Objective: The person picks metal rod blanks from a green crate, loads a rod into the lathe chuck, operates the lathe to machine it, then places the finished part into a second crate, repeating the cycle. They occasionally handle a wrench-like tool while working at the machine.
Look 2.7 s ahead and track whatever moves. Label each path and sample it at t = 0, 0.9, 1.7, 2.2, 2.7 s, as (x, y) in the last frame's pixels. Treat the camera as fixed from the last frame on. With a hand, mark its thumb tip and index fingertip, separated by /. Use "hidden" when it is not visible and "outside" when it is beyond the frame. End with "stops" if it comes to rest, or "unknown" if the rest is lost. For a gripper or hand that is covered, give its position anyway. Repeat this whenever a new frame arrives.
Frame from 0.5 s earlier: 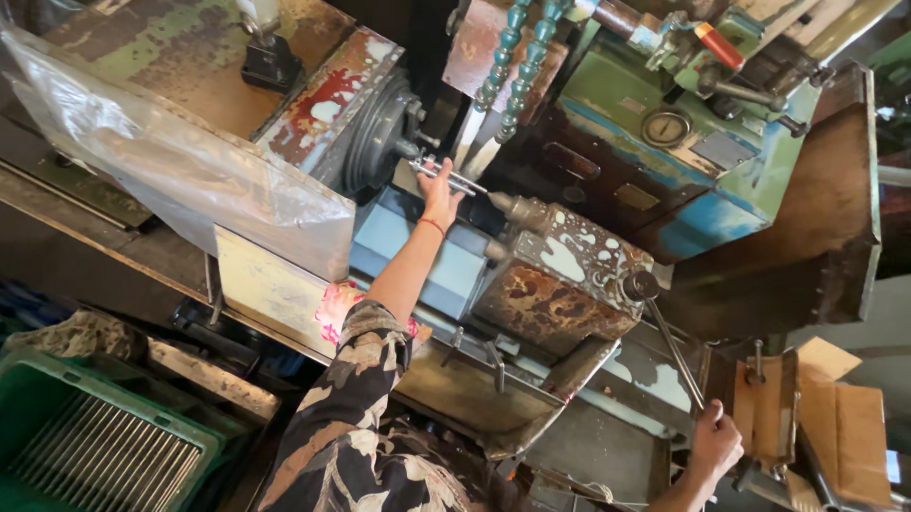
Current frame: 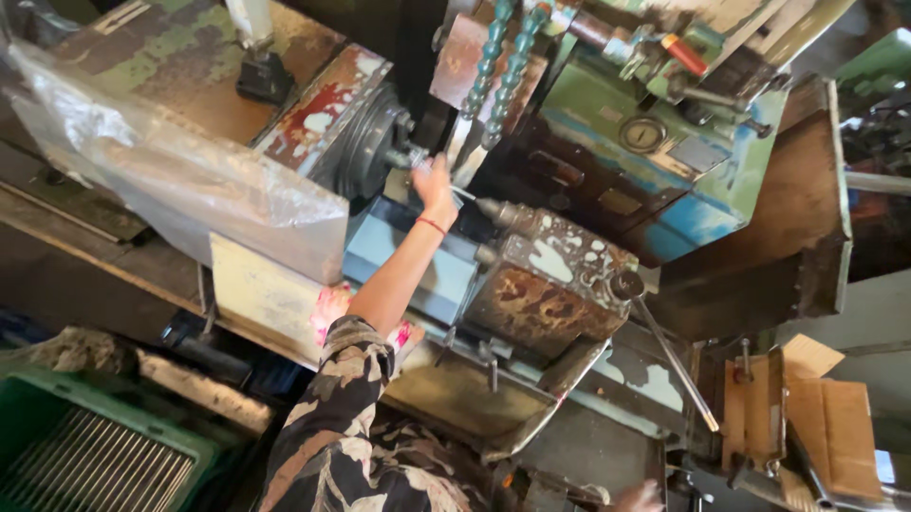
wrench-like ring tool: hidden (152, 408) outside (36, 511) outside
machined metal rod: (358, 242) (147, 417) outside outside outside
left hand: (440, 147)/(427, 153) (176, 399)/(160, 408) outside (50, 508)/(71, 492) outside
right hand: (655, 452)/(650, 462) (388, 416)/(388, 405) outside outside/(48, 508) outside

